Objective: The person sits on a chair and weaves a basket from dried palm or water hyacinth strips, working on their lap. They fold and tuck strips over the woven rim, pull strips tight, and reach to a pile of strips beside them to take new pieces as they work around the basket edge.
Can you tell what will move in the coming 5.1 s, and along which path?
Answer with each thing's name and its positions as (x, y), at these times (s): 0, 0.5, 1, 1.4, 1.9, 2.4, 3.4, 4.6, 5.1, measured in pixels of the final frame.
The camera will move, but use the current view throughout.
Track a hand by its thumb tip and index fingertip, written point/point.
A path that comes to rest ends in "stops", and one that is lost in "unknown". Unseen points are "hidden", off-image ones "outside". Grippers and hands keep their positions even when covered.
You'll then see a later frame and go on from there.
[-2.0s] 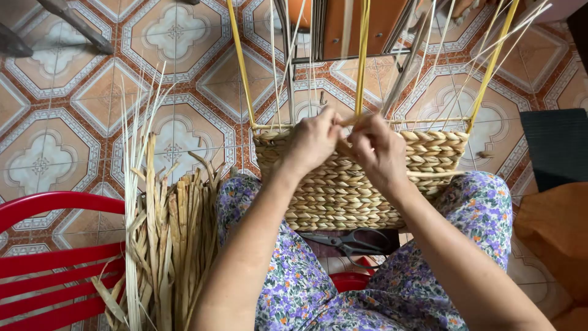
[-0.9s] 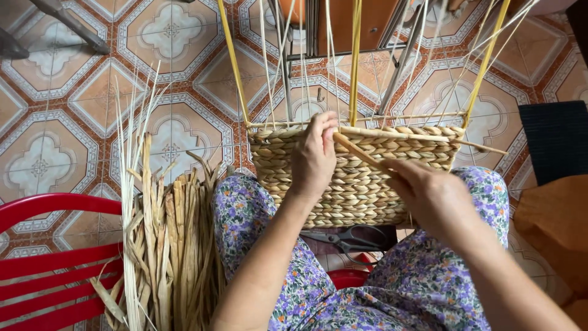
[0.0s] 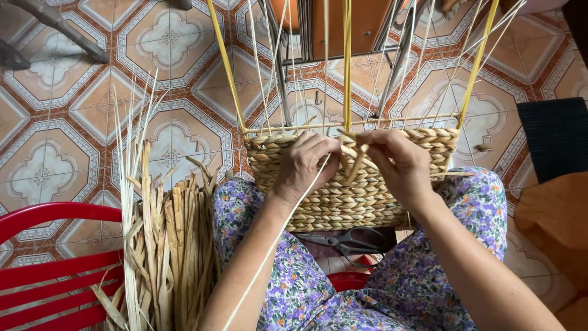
woven basket on yellow frame: (349, 181) (349, 180) (350, 179) (345, 180) (348, 179) (348, 177) (354, 173) (366, 183) (365, 187)
left hand: (337, 156)/(340, 148) (338, 154)/(341, 136) (346, 157)/(335, 151) (348, 151)/(332, 146) (339, 136)/(333, 116) (353, 129)/(351, 125) (353, 120)/(357, 116) (313, 131)/(319, 134) (386, 166)/(405, 153)
right hand: (370, 148)/(366, 139) (359, 83)/(355, 72) (356, 124)/(354, 123) (350, 115)/(333, 120) (374, 107)/(371, 109) (370, 118)/(363, 125) (398, 152)/(387, 146) (413, 158)/(403, 152) (419, 153)/(404, 142)

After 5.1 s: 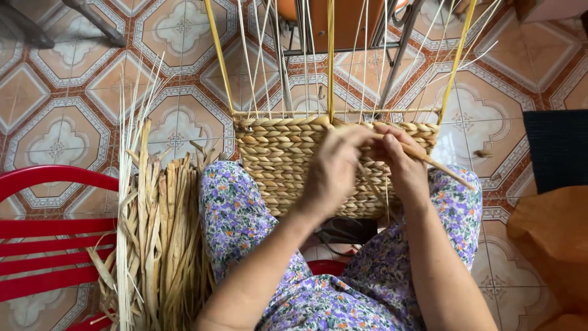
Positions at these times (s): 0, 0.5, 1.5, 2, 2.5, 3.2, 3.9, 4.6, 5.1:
woven basket on yellow frame: (334, 167) (332, 168) (336, 165) (338, 165) (335, 162) (345, 154) (339, 158) (326, 158) (333, 158)
dried water hyacinth strip: hidden hidden hidden hidden hidden hidden (134, 142) (311, 145) (448, 147)
left hand: (352, 147)/(367, 135) (338, 122)/(338, 124) (349, 106)/(350, 110) (357, 114)/(359, 117) (370, 121)/(374, 115) (206, 169)/(207, 163) (143, 160)/(140, 157) (345, 130)/(345, 123) (359, 117)/(356, 114)
right hand: (389, 139)/(378, 130) (382, 112)/(373, 111) (368, 140)/(368, 124) (370, 125)/(375, 101) (393, 126)/(403, 119) (418, 134)/(422, 131) (410, 129)/(417, 129) unknown

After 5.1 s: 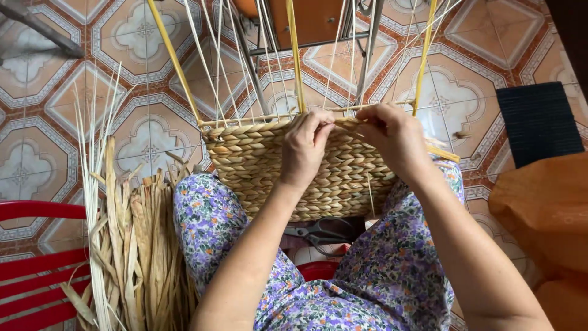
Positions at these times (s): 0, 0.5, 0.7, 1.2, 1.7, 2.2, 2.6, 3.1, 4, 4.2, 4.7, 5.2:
dried water hyacinth strip: (424, 147) (413, 140) (377, 137) (368, 123) (383, 128) (382, 126) (382, 130) (430, 99) (492, 118) (406, 125) (399, 127) (387, 126)
left hand: (332, 123)/(329, 120) (336, 130)/(333, 125) (337, 113)/(331, 112) (338, 118)/(337, 116) (345, 120)/(347, 121) (342, 115)/(336, 109) (350, 114)/(347, 115) (345, 119)/(348, 120) (363, 123)/(366, 119) (346, 107)/(350, 108) (365, 110)/(359, 106) (365, 116)/(361, 116)
right hand: (363, 128)/(365, 117) (341, 126)/(349, 121) (361, 135)/(367, 124) (359, 120)/(356, 113) (363, 131)/(364, 118) (384, 129)/(393, 125) (386, 143)/(391, 132) (374, 129)/(370, 111) (394, 128)/(404, 120) (397, 130)/(416, 128) (382, 151)/(392, 144) (387, 126)/(383, 117)

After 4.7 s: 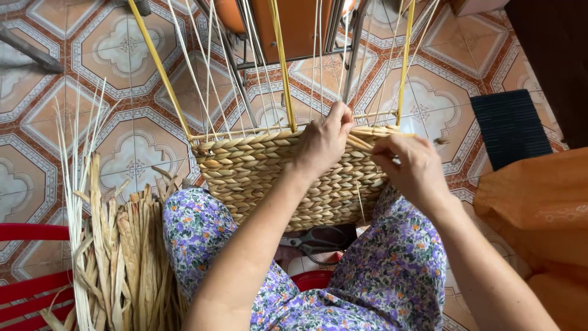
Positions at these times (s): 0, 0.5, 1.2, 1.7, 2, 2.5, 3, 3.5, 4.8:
dried water hyacinth strip: (386, 132) (375, 132) (383, 135) (376, 148) (396, 128) (399, 93) (466, 120) (399, 128) hidden
left hand: (352, 117)/(347, 114) (352, 123)/(349, 123) (368, 130)/(372, 125) (367, 124)/(358, 116) (371, 130)/(370, 127) (364, 123)/(367, 118) (370, 120)/(370, 126) (375, 119)/(376, 120) (386, 118)/(380, 117)
right hand: (371, 157)/(380, 150) (374, 132)/(370, 123) (384, 134)/(396, 123) (381, 151)/(389, 145) (401, 139)/(403, 132) (388, 109)/(385, 99) (425, 115)/(413, 109) (413, 131)/(413, 127) (399, 123)/(402, 120)

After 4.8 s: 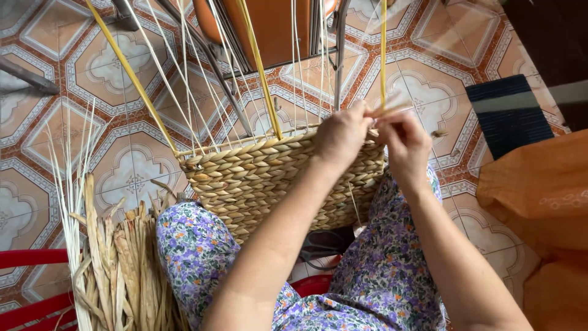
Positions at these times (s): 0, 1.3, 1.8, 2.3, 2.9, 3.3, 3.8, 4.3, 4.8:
woven basket on yellow frame: (287, 186) (297, 181) (322, 164) (288, 190) (278, 189) (283, 183) stops
long dried water hyacinth strip: hidden hidden hidden (91, 227) (254, 231) (544, 107) (403, 128) (451, 127) (428, 132)
left hand: (372, 116)/(366, 116) (309, 213)/(316, 202) (136, 236)/(131, 228) (102, 239)/(96, 238) (380, 191)/(371, 192) (359, 143)/(360, 136) (368, 131)/(368, 128) (365, 139)/(366, 135) (363, 122)/(362, 117)
right hand: (383, 121)/(386, 117) (396, 128)/(393, 122) (414, 113)/(407, 111) (392, 130)/(387, 127) (394, 190)/(389, 173) (516, 158)/(519, 159) (399, 127)/(397, 118) (369, 130)/(370, 124) (384, 154)/(390, 147)

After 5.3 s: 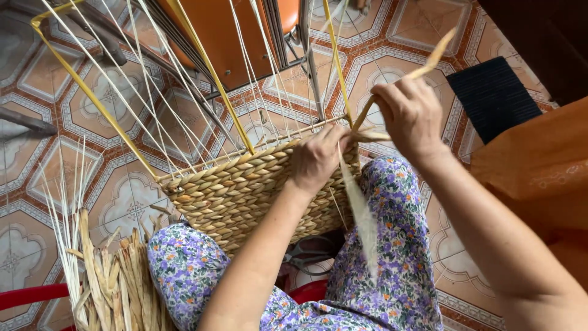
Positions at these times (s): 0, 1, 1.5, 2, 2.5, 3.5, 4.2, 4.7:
long dried water hyacinth strip: (409, 78) (345, 77) (365, 72) (301, 76) (346, 82) (456, 95) (371, 220) (407, 210)
left hand: (349, 136)/(344, 135) (347, 142)/(348, 128) (351, 144)/(345, 134) (347, 129)/(338, 126) (337, 136)/(334, 129) (349, 120)/(348, 117) (348, 140)/(358, 124) (341, 137)/(339, 132)
right hand: (374, 99)/(379, 95) (358, 118)/(347, 116) (350, 117)/(344, 118) (369, 116)/(364, 119) (401, 79)/(393, 78) (361, 141)/(361, 130) (356, 121)/(362, 109) (355, 133)/(342, 122)

